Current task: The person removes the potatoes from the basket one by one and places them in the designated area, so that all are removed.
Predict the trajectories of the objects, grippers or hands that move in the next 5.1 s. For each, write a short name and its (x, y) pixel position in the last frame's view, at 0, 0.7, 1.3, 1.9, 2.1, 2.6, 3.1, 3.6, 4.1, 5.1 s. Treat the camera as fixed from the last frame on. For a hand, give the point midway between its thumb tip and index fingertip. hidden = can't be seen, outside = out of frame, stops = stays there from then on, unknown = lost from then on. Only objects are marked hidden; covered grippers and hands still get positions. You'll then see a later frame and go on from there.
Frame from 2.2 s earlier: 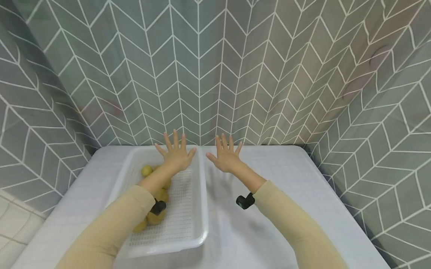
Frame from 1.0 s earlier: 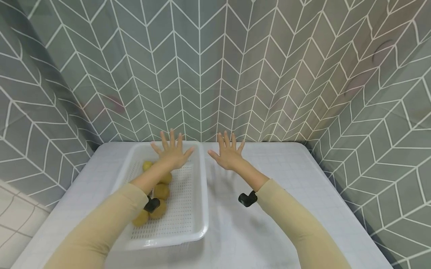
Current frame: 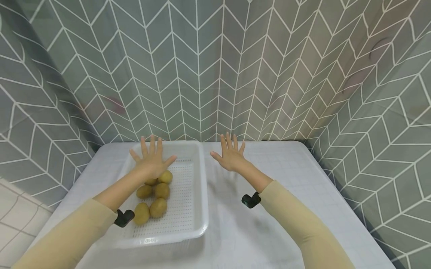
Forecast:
left hand: (164, 147) (146, 156) (131, 164) (119, 174) (118, 181) (115, 203) (115, 214) stops

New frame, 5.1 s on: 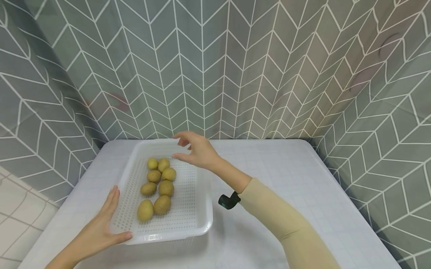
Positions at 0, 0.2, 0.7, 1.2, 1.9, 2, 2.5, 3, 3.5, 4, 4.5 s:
large oval yellow potato: (145, 211) (145, 211) (145, 211) (145, 211) (145, 211) (145, 211) (145, 211) (144, 212) (143, 212) (141, 198) (137, 182)
right hand: (171, 147) (166, 149) (153, 156) (137, 168) (127, 200) (128, 202) (135, 217) (140, 217) (141, 216) (137, 201) (133, 184)

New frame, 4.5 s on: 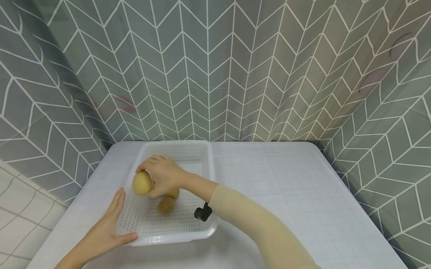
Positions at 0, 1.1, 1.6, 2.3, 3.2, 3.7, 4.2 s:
large oval yellow potato: (142, 183) (169, 154) (187, 146) (211, 145) (234, 147) (239, 152) (238, 164)
right hand: (139, 185) (165, 154) (184, 146) (209, 145) (232, 147) (239, 153) (236, 165)

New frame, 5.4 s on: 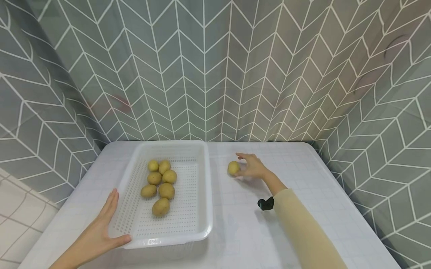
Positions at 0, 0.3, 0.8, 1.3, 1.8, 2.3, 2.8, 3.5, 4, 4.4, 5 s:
right hand: (234, 165) (236, 161) (233, 155) (226, 152) (211, 152) (192, 152) (169, 158) (144, 175) (140, 188) (142, 199) (154, 211)

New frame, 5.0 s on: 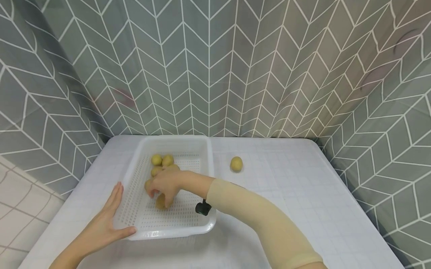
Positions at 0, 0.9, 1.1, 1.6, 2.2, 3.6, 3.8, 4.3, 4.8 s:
brownish yellow potato: (162, 202) (162, 201) (158, 197) (151, 173) (163, 151) (186, 137) (189, 136) (200, 134) (210, 133)
right hand: (157, 205) (163, 205) (156, 201) (148, 176) (158, 155) (181, 138) (184, 137) (196, 135) (205, 134)

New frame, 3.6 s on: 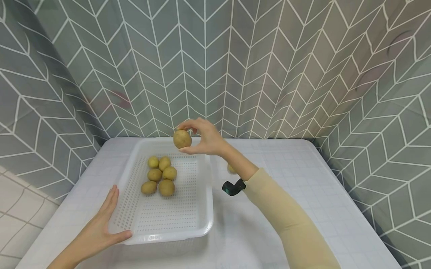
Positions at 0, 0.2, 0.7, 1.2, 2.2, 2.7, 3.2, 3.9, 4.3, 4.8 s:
brownish yellow potato: (182, 139) (186, 138) (197, 136) (206, 135) (225, 130) (232, 130) (239, 129) (250, 130) (254, 130) (260, 132)
right hand: (177, 140) (181, 139) (192, 137) (201, 135) (222, 130) (229, 131) (237, 130) (247, 130) (251, 131) (258, 132)

